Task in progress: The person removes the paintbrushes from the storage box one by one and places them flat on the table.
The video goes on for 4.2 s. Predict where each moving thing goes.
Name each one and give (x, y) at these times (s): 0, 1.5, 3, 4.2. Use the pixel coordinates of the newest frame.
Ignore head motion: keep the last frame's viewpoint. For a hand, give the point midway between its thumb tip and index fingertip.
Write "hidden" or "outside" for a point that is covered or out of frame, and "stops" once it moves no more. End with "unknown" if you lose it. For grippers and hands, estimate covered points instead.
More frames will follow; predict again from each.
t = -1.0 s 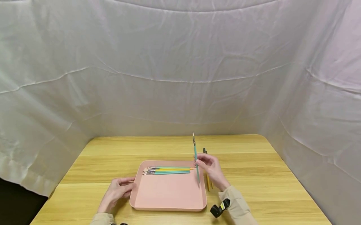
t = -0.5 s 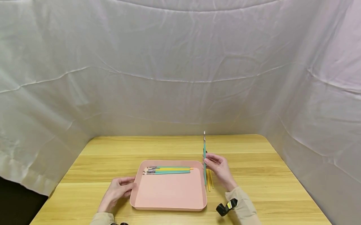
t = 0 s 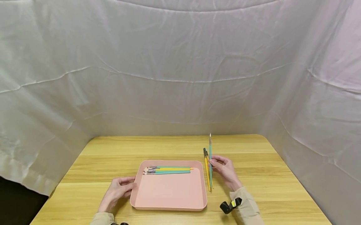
teal paintbrush: (210, 160) (214, 168) stops
right hand: (210, 160) (214, 165) (212, 166) (212, 167)

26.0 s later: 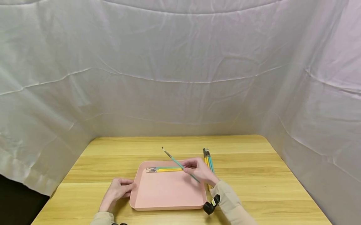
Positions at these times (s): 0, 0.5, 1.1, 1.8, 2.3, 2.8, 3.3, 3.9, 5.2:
teal paintbrush: (181, 166) (189, 162) (203, 160) (212, 159) (215, 164) (217, 166) (216, 167) stops
right hand: (183, 168) (190, 165) (202, 162) (211, 161) (216, 163) (217, 165) (216, 166) (215, 168) (214, 169)

